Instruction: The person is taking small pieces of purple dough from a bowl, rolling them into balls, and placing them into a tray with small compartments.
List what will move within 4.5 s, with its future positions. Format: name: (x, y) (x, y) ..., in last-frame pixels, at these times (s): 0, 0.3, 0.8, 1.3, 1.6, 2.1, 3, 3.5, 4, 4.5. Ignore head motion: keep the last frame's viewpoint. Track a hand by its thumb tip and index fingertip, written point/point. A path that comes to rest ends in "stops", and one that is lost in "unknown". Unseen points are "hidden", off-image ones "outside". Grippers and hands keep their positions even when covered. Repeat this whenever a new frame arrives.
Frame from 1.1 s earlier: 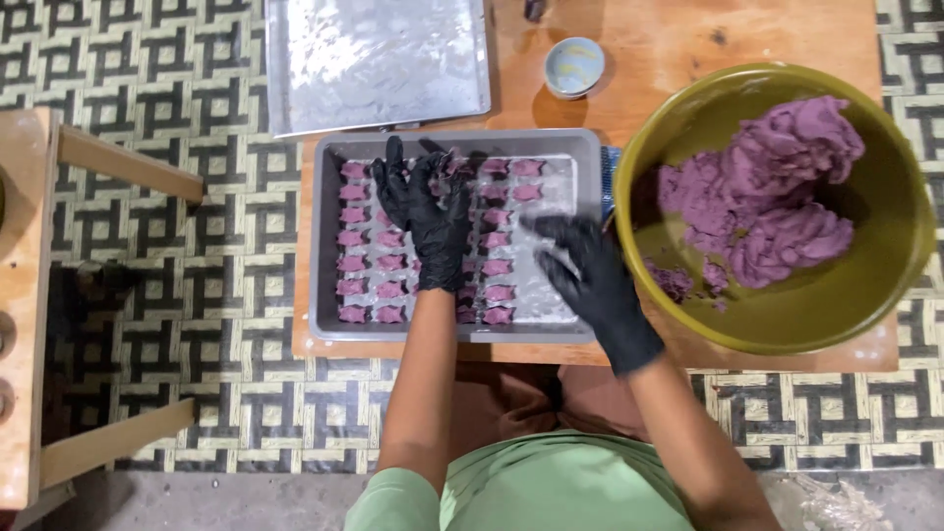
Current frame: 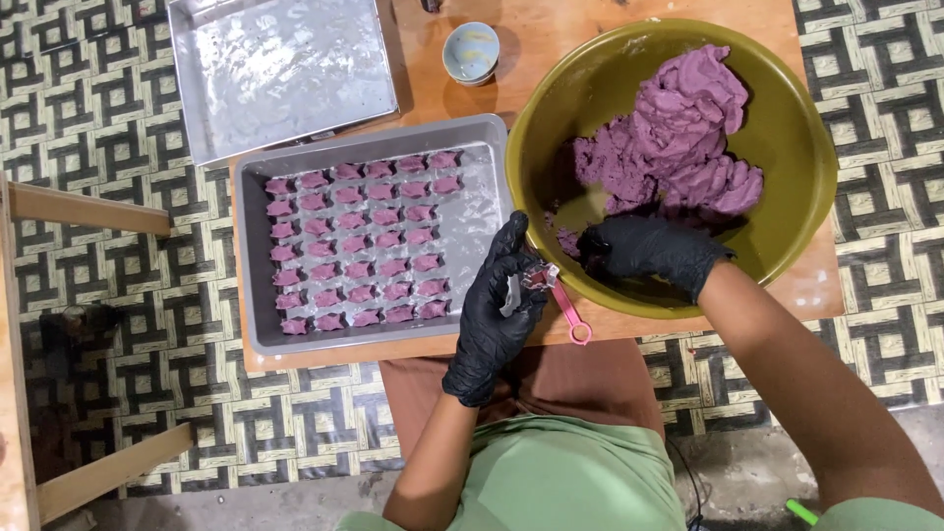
small metal cookie mold: (529, 285) (525, 283) (514, 289) (518, 298) (525, 299) (517, 297) (588, 98) (583, 84) stops
small lump of purple dough: hidden hidden hidden hidden hidden hidden (665, 130) (687, 131) (668, 162) (678, 142)
left hand: (549, 286)/(538, 249) (549, 285)/(535, 246) (541, 290)/(530, 248) (542, 307)/(528, 258) (549, 312)/(535, 260) (541, 301)/(530, 265) (589, 111)/(588, 67) (584, 100)/(583, 57) (583, 107)/(577, 60) (582, 100)/(583, 63)
right hand: (595, 272)/(600, 261) (588, 264)/(586, 261) (593, 272)/(589, 250) (588, 265)/(565, 222) (589, 267)/(571, 220) (586, 254)/(577, 225) (699, 104)/(689, 84) (689, 106)/(678, 85) (667, 110)/(648, 145) (695, 92)/(670, 92)

